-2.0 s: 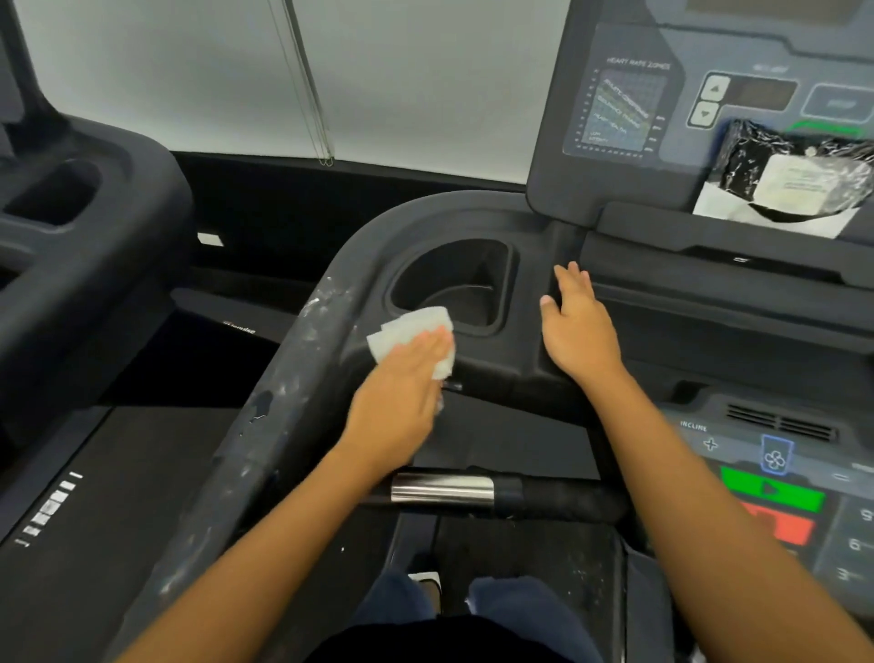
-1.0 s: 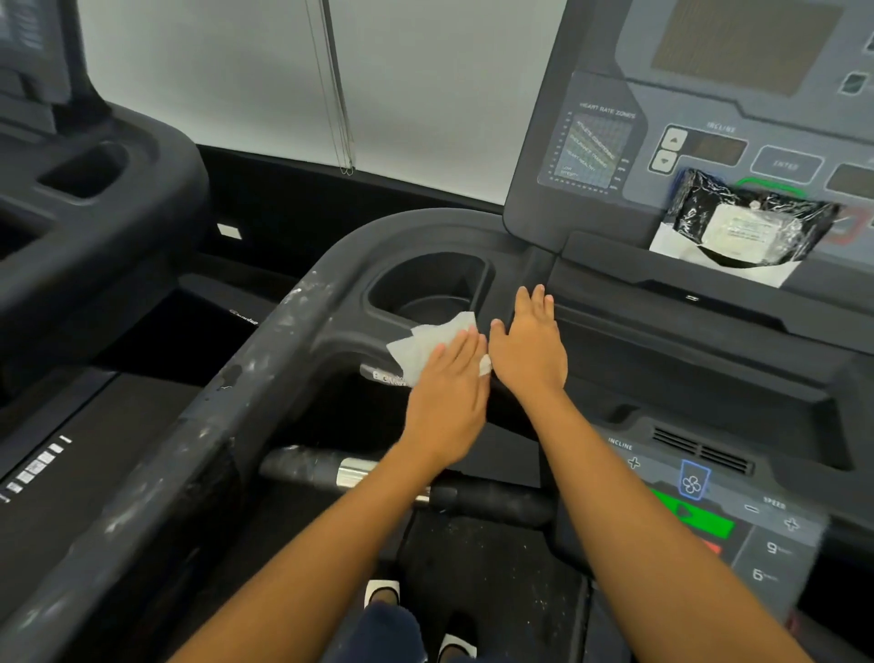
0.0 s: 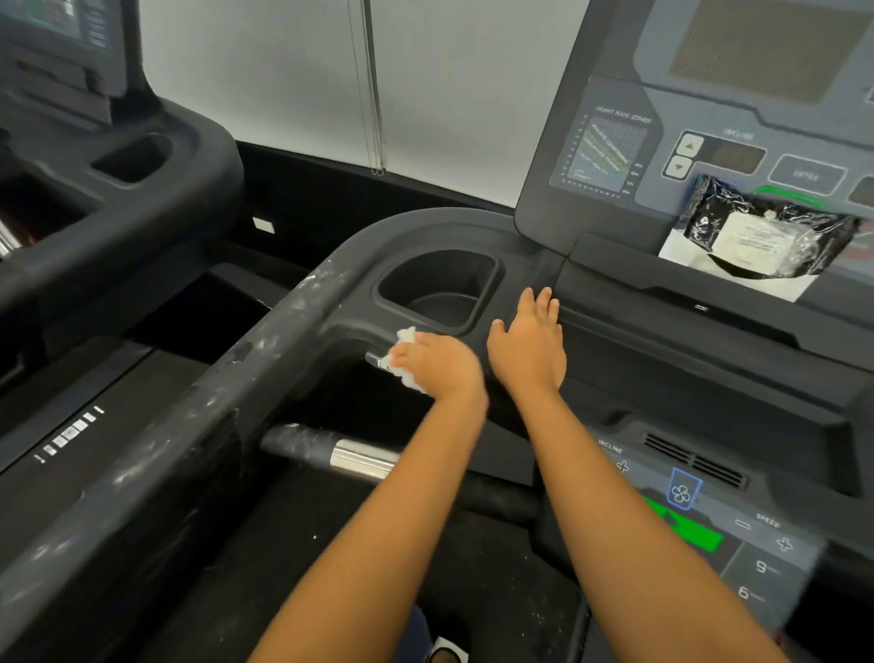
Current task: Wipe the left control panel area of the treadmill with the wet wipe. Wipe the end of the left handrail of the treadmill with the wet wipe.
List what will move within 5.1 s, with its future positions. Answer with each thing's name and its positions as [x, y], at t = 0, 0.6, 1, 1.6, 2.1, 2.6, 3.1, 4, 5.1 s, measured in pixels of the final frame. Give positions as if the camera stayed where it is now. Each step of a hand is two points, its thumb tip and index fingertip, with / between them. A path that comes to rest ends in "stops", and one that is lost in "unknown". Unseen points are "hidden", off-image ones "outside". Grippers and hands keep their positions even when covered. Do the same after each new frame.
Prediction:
white wet wipe: [406, 358] [229, 240] [341, 253] [301, 297] [325, 295] [316, 301] [268, 336] [233, 352] [303, 439]
left hand: [405, 352]/[398, 362] [231, 244]/[267, 255] [372, 268]/[367, 237] [329, 330]/[339, 287] [359, 322]/[366, 288] [351, 327]/[353, 285] [266, 358]/[250, 322] [256, 350]/[233, 316] [290, 412]/[300, 412]
right hand: [505, 320]/[536, 286] [495, 314]/[533, 284] [490, 304]/[532, 282] [493, 304]/[531, 282] [494, 307]/[538, 283] [496, 309]/[541, 283] [497, 308]/[540, 286] [491, 316]/[532, 296] [312, 421]/[297, 425]

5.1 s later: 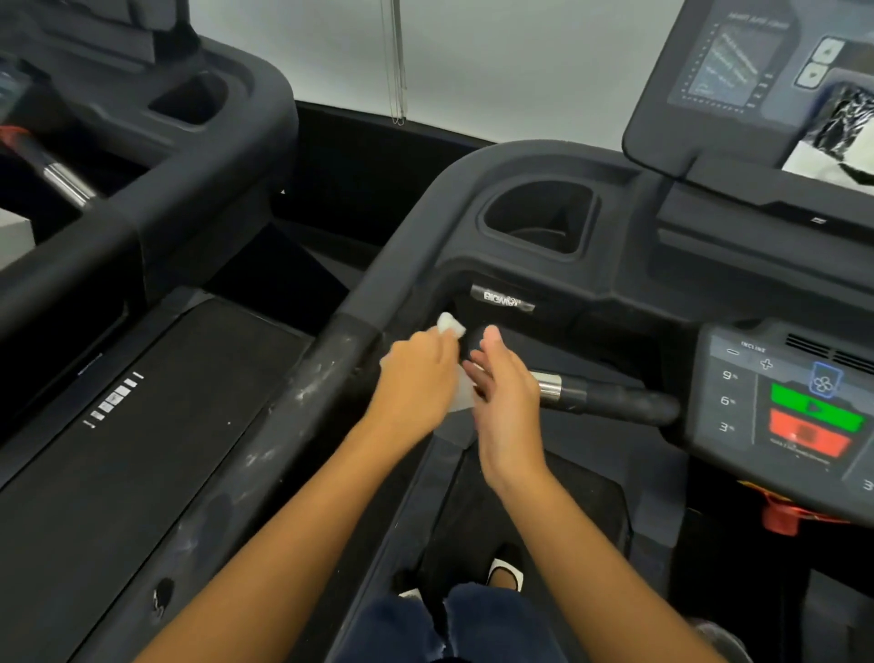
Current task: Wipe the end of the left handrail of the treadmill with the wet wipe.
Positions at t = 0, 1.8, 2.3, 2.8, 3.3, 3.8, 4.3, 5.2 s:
white wet wipe: [455, 358] [425, 313] [449, 305] [425, 343] [420, 345] [625, 390] [640, 390] [561, 400]
left hand: [446, 331]/[443, 336] [368, 269]/[373, 271] [368, 266]/[367, 264] [388, 314]/[379, 272] [385, 312]/[378, 270] [391, 321]/[379, 275] [390, 315]/[381, 272] [504, 359]/[500, 349]
right hand: [481, 334]/[460, 341] [420, 277]/[421, 288] [445, 310]/[427, 303] [409, 371]/[419, 358] [415, 353]/[425, 366] [576, 378]/[569, 396] [597, 400]/[609, 374] [623, 372]/[595, 366]

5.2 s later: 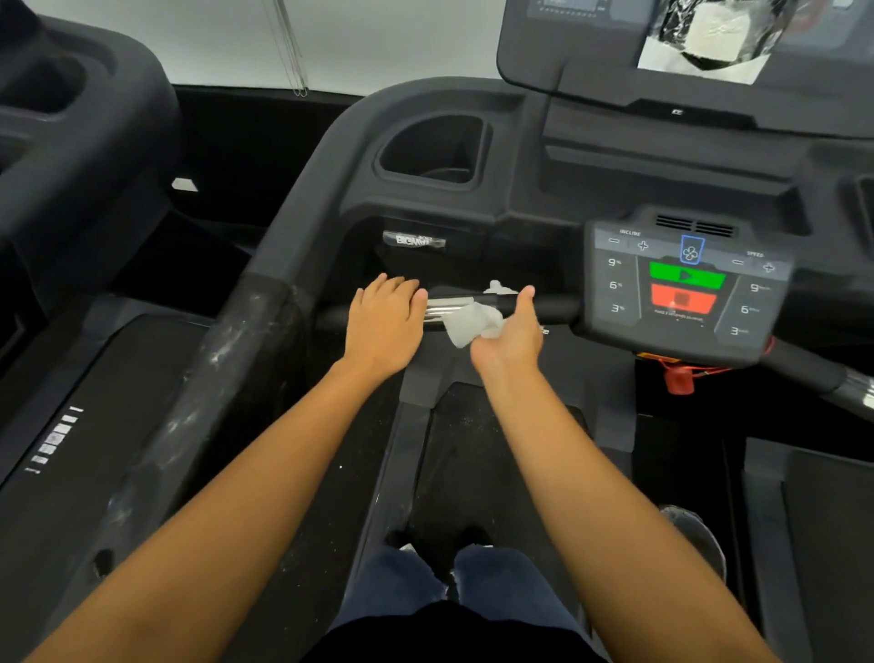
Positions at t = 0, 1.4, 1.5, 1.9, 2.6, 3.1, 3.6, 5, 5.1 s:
white wet wipe: [478, 319] [372, 310] [378, 314] [382, 308] [382, 245] [276, 342] [258, 339] [196, 389] [171, 413]
left hand: [417, 291]/[415, 285] [286, 245]/[284, 212] [278, 264]/[251, 218] [280, 272]/[236, 244] [251, 260]/[239, 244] [202, 252]/[227, 266] [203, 274]/[216, 282] [130, 499]/[122, 485] [95, 550]/[79, 539]
right hand: [525, 280]/[502, 282] [356, 356]/[327, 307] [385, 352]/[336, 322] [403, 345]/[362, 324] [391, 270]/[363, 237] [224, 361]/[272, 303] [191, 401]/[208, 340] [147, 464]/[155, 442] [146, 499]/[118, 474]

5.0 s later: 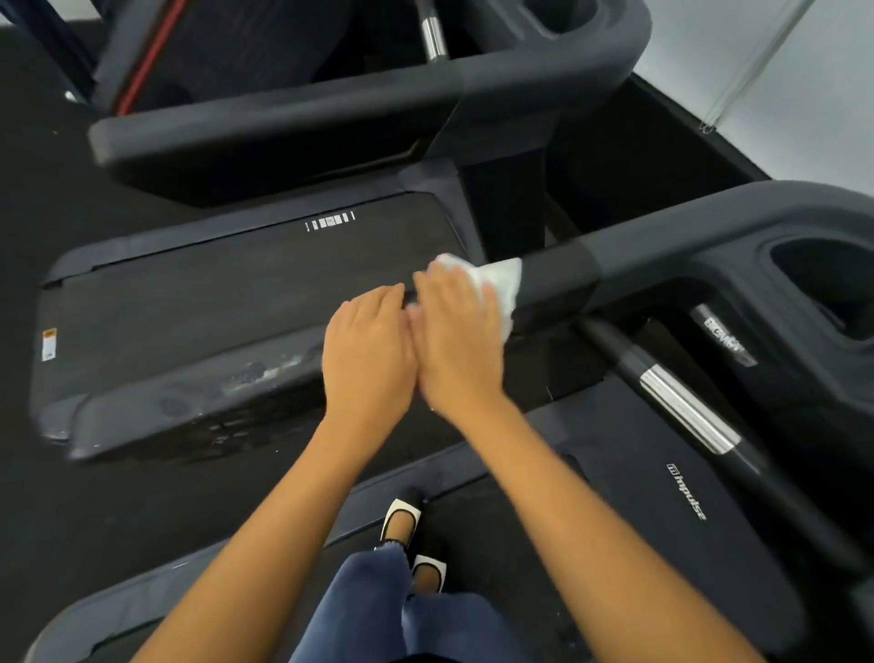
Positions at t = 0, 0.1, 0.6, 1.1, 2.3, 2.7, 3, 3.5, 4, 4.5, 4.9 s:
white wet wipe: [486, 287] [463, 287] [456, 292] [487, 290] [499, 268] [352, 322] [371, 318] [426, 299] [395, 303] [399, 296] [226, 351]
left hand: [399, 313]/[395, 299] [359, 319]/[353, 304] [352, 319]/[344, 311] [350, 317]/[344, 307] [264, 341]/[271, 341] [235, 350]/[254, 351] [228, 347]/[250, 351] [154, 364]/[176, 378] [123, 360]/[151, 397] [80, 373]/[142, 372] [32, 350]/[111, 367]
right hand: [424, 303]/[430, 292] [407, 323]/[403, 291] [420, 327]/[414, 292] [469, 298]/[467, 291] [493, 261]/[501, 299] [342, 335]/[347, 320] [324, 334]/[329, 335] [368, 312]/[366, 325] [341, 302]/[348, 337] [339, 292]/[362, 320] [202, 383]/[222, 368]

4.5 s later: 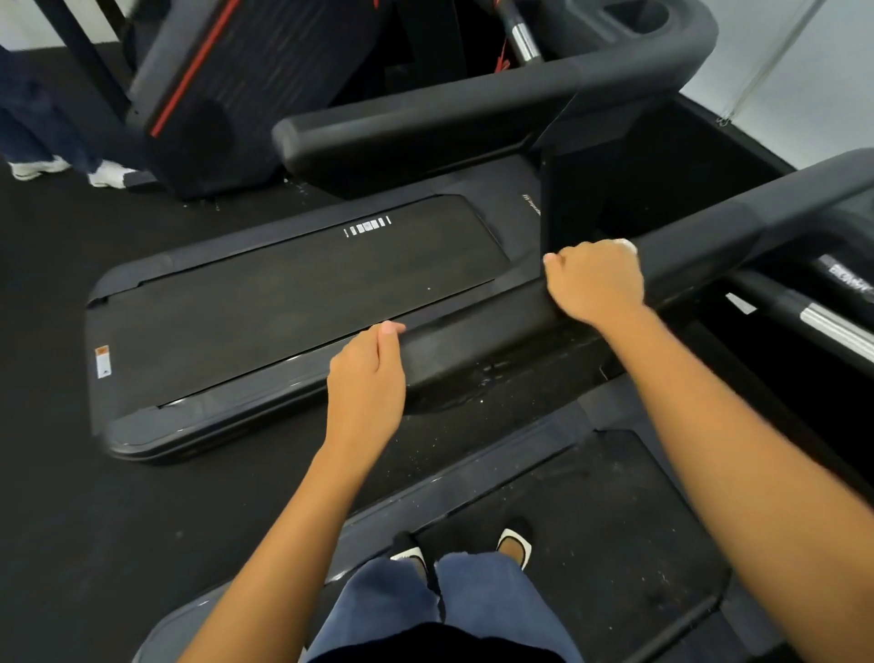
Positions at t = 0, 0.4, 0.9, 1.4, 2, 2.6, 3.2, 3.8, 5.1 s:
white wet wipe: [621, 249] [500, 299] [418, 350] [537, 306] [603, 263] [677, 240] [731, 275] [712, 291] [561, 367]
left hand: [379, 325]/[408, 328] [338, 307]/[387, 323] [344, 308]/[391, 327] [485, 298]/[481, 326] [556, 265]/[545, 302] [567, 273]/[553, 270] [588, 271]/[564, 265] [589, 270]/[565, 265] [583, 280]/[559, 257]
right hand: [563, 250]/[567, 278] [484, 328]/[487, 318] [406, 389]/[398, 353] [532, 327]/[521, 294] [594, 279]/[588, 271] [665, 258]/[662, 237] [732, 262]/[720, 277] [714, 278]/[685, 286] [551, 353]/[515, 344]

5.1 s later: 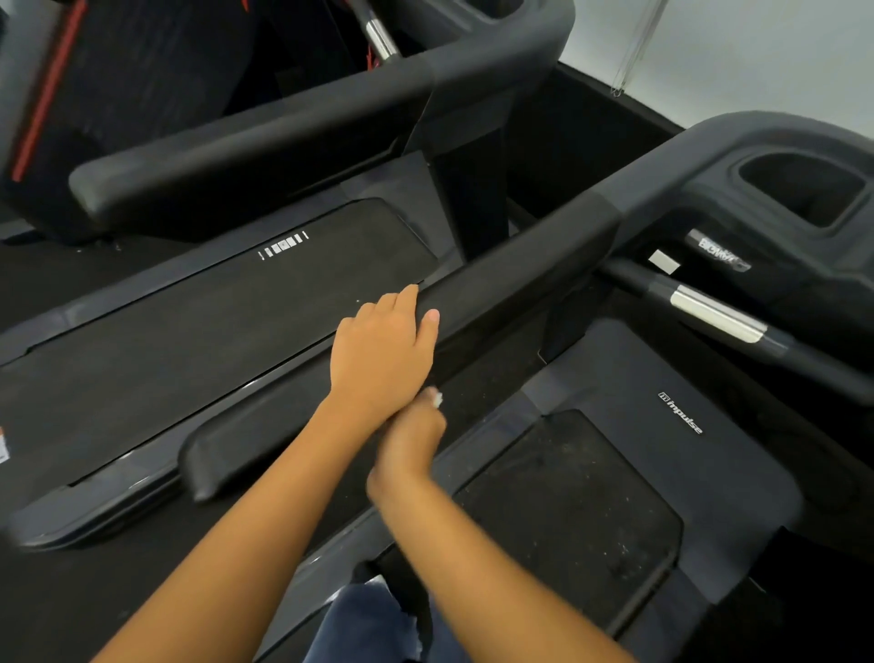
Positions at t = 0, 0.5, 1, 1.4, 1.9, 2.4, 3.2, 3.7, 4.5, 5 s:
white wet wipe: [436, 399] [383, 423] [333, 445] [411, 389] [460, 375] [429, 394] [384, 521] [288, 470] [419, 410] [257, 498]
left hand: [429, 309]/[410, 283] [333, 361]/[331, 335] [261, 396]/[262, 395] [254, 394]/[257, 405] [253, 394]/[260, 403] [256, 393]/[256, 401] [254, 397]/[263, 407] [268, 378]/[269, 402] stops
right hand: [422, 386]/[383, 383] [354, 419]/[350, 411] [293, 459]/[368, 425] [376, 398]/[429, 374] [459, 368]/[443, 373] [424, 397]/[414, 392] [384, 521]/[382, 507] [270, 459]/[335, 434] [403, 397]/[400, 389] [285, 478]/[268, 452]

